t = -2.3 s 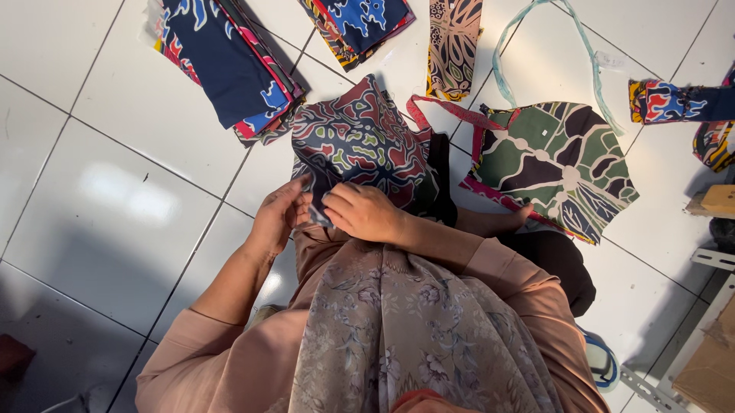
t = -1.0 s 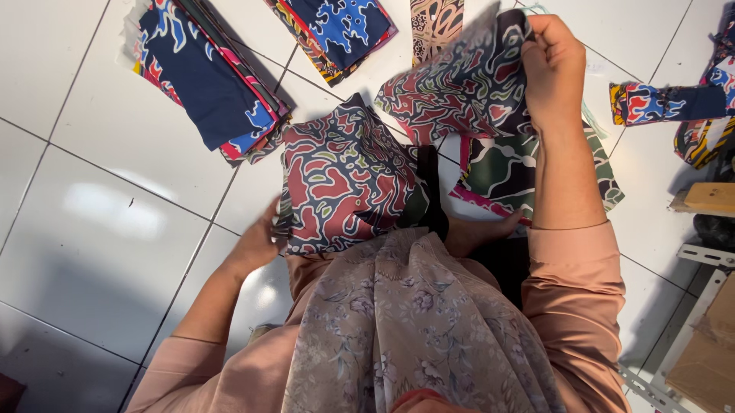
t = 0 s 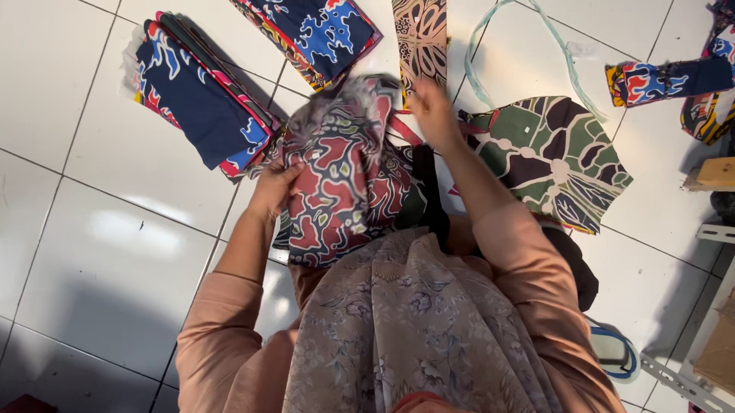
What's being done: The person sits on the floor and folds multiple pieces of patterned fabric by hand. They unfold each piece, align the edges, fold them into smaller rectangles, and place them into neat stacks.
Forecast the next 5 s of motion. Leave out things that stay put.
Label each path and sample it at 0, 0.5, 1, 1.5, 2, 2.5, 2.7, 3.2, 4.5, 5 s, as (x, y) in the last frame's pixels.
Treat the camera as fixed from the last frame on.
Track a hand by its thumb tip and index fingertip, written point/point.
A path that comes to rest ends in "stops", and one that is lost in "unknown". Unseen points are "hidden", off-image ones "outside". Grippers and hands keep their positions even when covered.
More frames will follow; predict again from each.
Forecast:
maroon patterned fabric piece: (339, 172) (344, 166) (339, 175) (340, 170) (338, 170) (335, 161) (337, 159) (339, 154) (347, 185) (351, 192)
left hand: (299, 158)/(300, 154) (300, 141)/(292, 118) (327, 220)/(313, 193) (348, 253)/(346, 233) (344, 240)/(338, 221) (332, 214)/(341, 201) (349, 215)/(354, 204) (348, 200)/(348, 192) (275, 245)/(295, 233) (304, 170)/(292, 171)
right hand: (408, 97)/(413, 84) (401, 131)/(401, 134) (380, 203)/(371, 202) (368, 232)/(372, 227) (361, 233)/(361, 228) (355, 229)/(352, 220) (355, 218)/(355, 201) (355, 212)/(356, 201) (413, 261)/(416, 255) (413, 197)/(403, 195)

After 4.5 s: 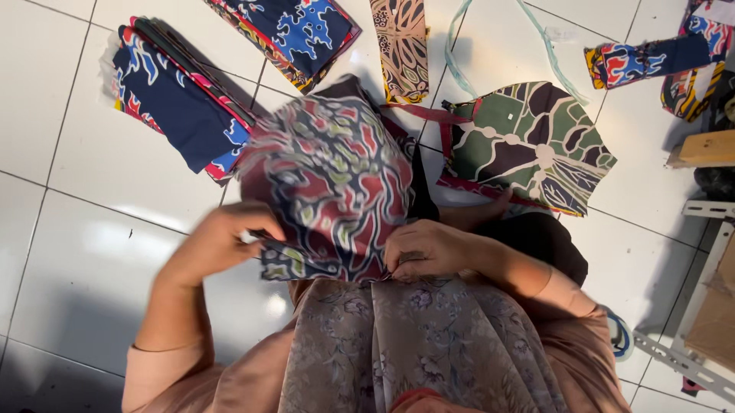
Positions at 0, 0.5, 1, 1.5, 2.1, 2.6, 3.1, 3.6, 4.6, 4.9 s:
maroon patterned fabric piece: (330, 187) (339, 194) (352, 169) (321, 174) (325, 186) (340, 105) (394, 16) (377, 26) (364, 53) (364, 53)
green and black patterned fabric piece: (326, 224) (326, 224) (326, 224) (326, 224) (326, 224) (326, 224) (326, 224) (326, 224) (304, 159) (297, 231)
stack of folded navy fabric with blue flame print: (287, 29) (287, 29) (287, 29) (287, 29) (287, 29) (287, 29) outside outside (260, 63) (260, 63)
left hand: (261, 249)/(280, 236) (290, 174)/(280, 177) (279, 151)/(270, 119) (243, 203)/(239, 186) (275, 183)/(276, 202) (305, 81)/(306, 64) (294, 34)/(288, 33) (274, 36)/(264, 41) (282, 196)/(274, 205) (265, 227)/(262, 232)
right hand: (399, 258)/(402, 253) (400, 197)/(392, 195) (433, 178)/(445, 144) (405, 212)/(396, 191) (388, 196)/(392, 174) (362, 143)/(353, 135) (406, 46)/(410, 15) (381, 63)/(399, 43) (347, 194)/(350, 177) (342, 234)/(337, 229)

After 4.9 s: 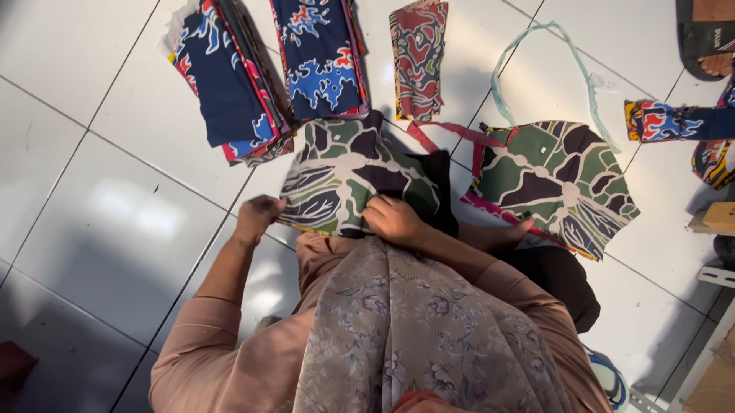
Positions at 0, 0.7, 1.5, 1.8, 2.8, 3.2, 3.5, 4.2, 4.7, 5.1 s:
green and black patterned fabric piece: (350, 178) (321, 209) (402, 163) (423, 163) (366, 180) (361, 174) (366, 171) (372, 163) stops
green and black patterned fabric piece: (555, 184) (555, 184) (555, 184) (555, 184) (563, 178) (555, 176) (559, 174) (551, 175) (554, 169) (551, 168)
left hand: (286, 201)/(282, 206) (260, 196)/(259, 209) (380, 130)/(407, 134) (380, 124)/(415, 128) (285, 185)/(294, 181) (282, 170)/(284, 155) (296, 164)/(297, 149) (498, 182)/(494, 182) (483, 165)/(484, 165) (485, 171)/(484, 173)
right hand: (366, 221)/(363, 215) (333, 247)/(340, 226) (437, 154)/(458, 123) (482, 132)/(474, 114) (490, 175)/(493, 174) (493, 172)/(491, 174) (500, 169)/(499, 168) (500, 172)/(498, 170) (498, 179)/(495, 175) (496, 178)/(499, 178)

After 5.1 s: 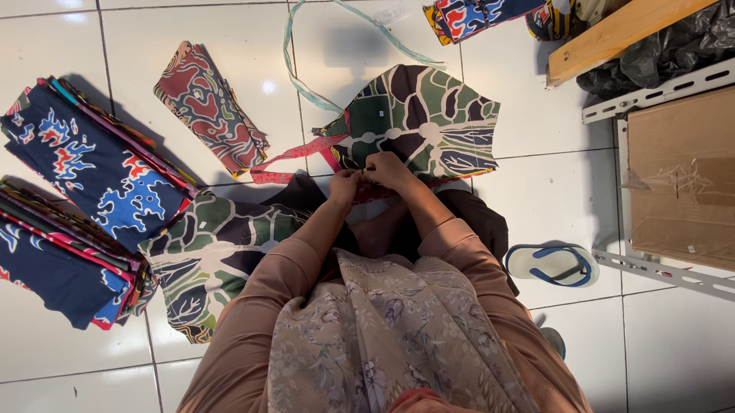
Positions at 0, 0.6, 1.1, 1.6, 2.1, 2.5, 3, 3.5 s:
green and black patterned fabric piece: (216, 255) (216, 255) (216, 255) (216, 255) (216, 255) (241, 259) (209, 268) (271, 269)
green and black patterned fabric piece: (421, 123) (422, 122) (426, 115) (358, 156) (370, 249) (308, 268) (298, 282) (279, 259)
left hand: (359, 169)/(362, 170) (356, 169)/(361, 171) (353, 172)/(352, 172) (349, 173)/(358, 149) (197, 311)/(193, 304) (189, 331)/(189, 333) (151, 303)/(149, 307) (252, 258)/(248, 241)
right hand: (368, 174)/(371, 172) (369, 172)/(368, 173) (414, 126)/(409, 127) (347, 183)/(341, 154) (381, 250)/(361, 243) (279, 261)/(265, 261) (300, 284)/(285, 285) (255, 256)/(258, 252)

